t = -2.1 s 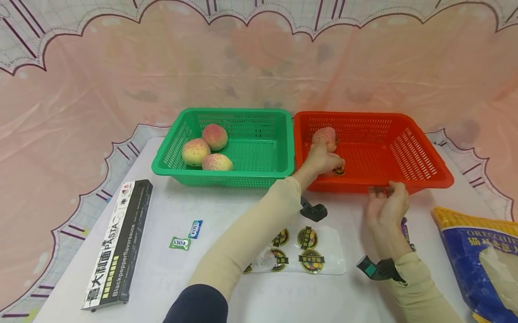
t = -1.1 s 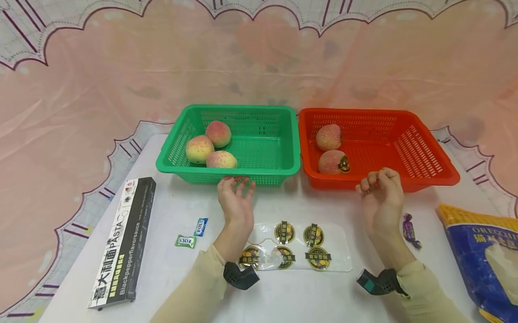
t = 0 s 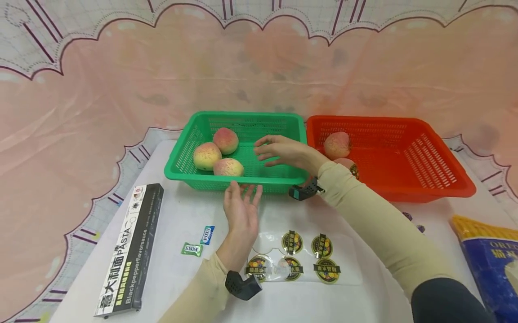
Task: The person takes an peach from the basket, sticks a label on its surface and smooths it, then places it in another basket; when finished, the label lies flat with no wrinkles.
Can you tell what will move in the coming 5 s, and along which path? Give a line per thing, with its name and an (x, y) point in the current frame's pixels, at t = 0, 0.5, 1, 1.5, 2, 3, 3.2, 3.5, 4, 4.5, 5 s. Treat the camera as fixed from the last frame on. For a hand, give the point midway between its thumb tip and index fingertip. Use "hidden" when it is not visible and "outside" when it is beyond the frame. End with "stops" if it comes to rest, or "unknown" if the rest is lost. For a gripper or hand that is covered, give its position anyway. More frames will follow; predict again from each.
pink and yellow peach: (228, 168) (228, 168) (228, 167) (240, 159) (262, 152) (308, 203) (310, 210) stops
round black and gold label: (321, 245) (321, 245) (321, 245) (321, 245) (321, 245) (321, 245) (321, 245) (321, 245) (321, 245) (321, 245) (329, 238)
left hand: (231, 181) (230, 181) (230, 181) (231, 182) (231, 182) (232, 181) (231, 181) (233, 181) (239, 185) (267, 190) (271, 191)
right hand: (250, 149) (229, 161) (224, 166) (239, 153) (264, 146) (311, 198) (312, 206) (310, 212) (310, 213) (317, 224) (324, 234)

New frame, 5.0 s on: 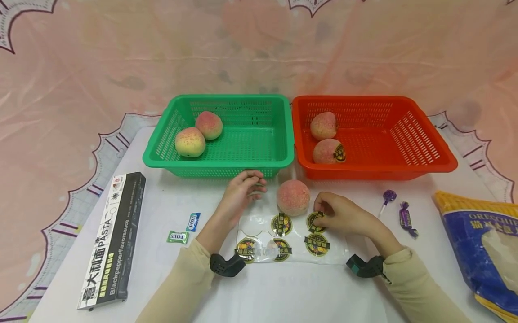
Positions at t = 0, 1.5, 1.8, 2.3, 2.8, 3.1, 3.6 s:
round black and gold label: (316, 222) (304, 204) (302, 205) (297, 207) (298, 209) (298, 208) (306, 208)
left hand: (255, 177) (291, 190) (291, 191) (292, 187) (295, 190) stops
right hand: (310, 218) (306, 200) (306, 199) (296, 192) (345, 171) (375, 171) (412, 163)

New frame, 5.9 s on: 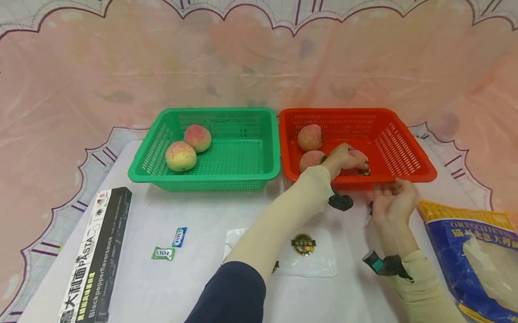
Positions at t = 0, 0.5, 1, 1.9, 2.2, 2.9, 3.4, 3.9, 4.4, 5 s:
pink peach: (197, 138) (197, 138) (197, 138) (197, 138) (197, 138) (197, 138) (197, 138) (196, 139) (196, 131) (207, 126)
left hand: (355, 158) (353, 152) (323, 152) (206, 182) (191, 181) stops

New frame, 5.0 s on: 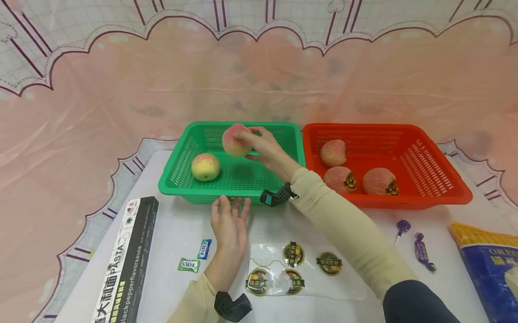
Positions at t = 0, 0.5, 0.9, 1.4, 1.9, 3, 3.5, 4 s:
pink peach: (237, 140) (262, 155) (285, 173) (308, 194) (315, 219) (315, 222) (310, 220) (310, 220)
left hand: (219, 195) (224, 194) (225, 193) (225, 193) (225, 192) (263, 206) (268, 244) (273, 235)
right hand: (236, 131) (260, 145) (284, 161) (308, 185) (315, 211) (322, 216) (327, 257) (328, 255)

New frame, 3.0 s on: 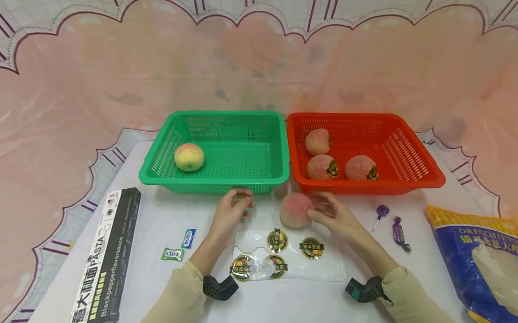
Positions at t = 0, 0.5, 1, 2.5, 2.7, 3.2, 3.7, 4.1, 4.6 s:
pink peach: (296, 210) (292, 208) (292, 208) (288, 205) stops
round black and gold label: (312, 248) (312, 246) (313, 241) (297, 214) (297, 214) (298, 216) (297, 217) (290, 211) (292, 215)
left hand: (246, 196) (252, 233) (256, 224) (286, 200) (286, 200) (288, 201) (287, 202) (281, 195) (288, 195)
right hand: (304, 204) (309, 244) (309, 242) (297, 220) (298, 220) (301, 219) (301, 217) (299, 202) (294, 203)

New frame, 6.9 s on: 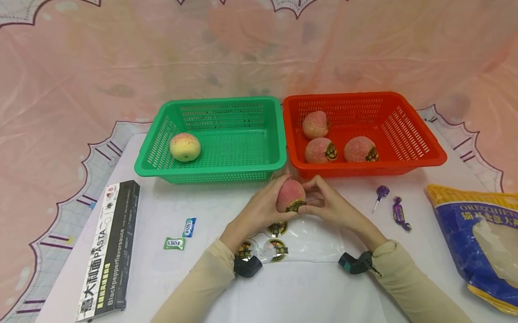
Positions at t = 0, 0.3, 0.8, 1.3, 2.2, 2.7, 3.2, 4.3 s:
pink peach: (290, 196) (289, 196) (290, 196) (289, 195) (299, 192) (314, 158) (335, 119) (349, 115)
round black and gold label: (295, 206) (294, 206) (295, 205) (296, 204) (311, 203) (326, 165) (350, 120) (361, 113)
left hand: (289, 194) (288, 194) (290, 193) (289, 191) (297, 187) (310, 152) (329, 109) (345, 107)
right hand: (297, 201) (297, 201) (301, 189) (365, 167) (389, 160) (385, 159) (384, 158) (378, 164)

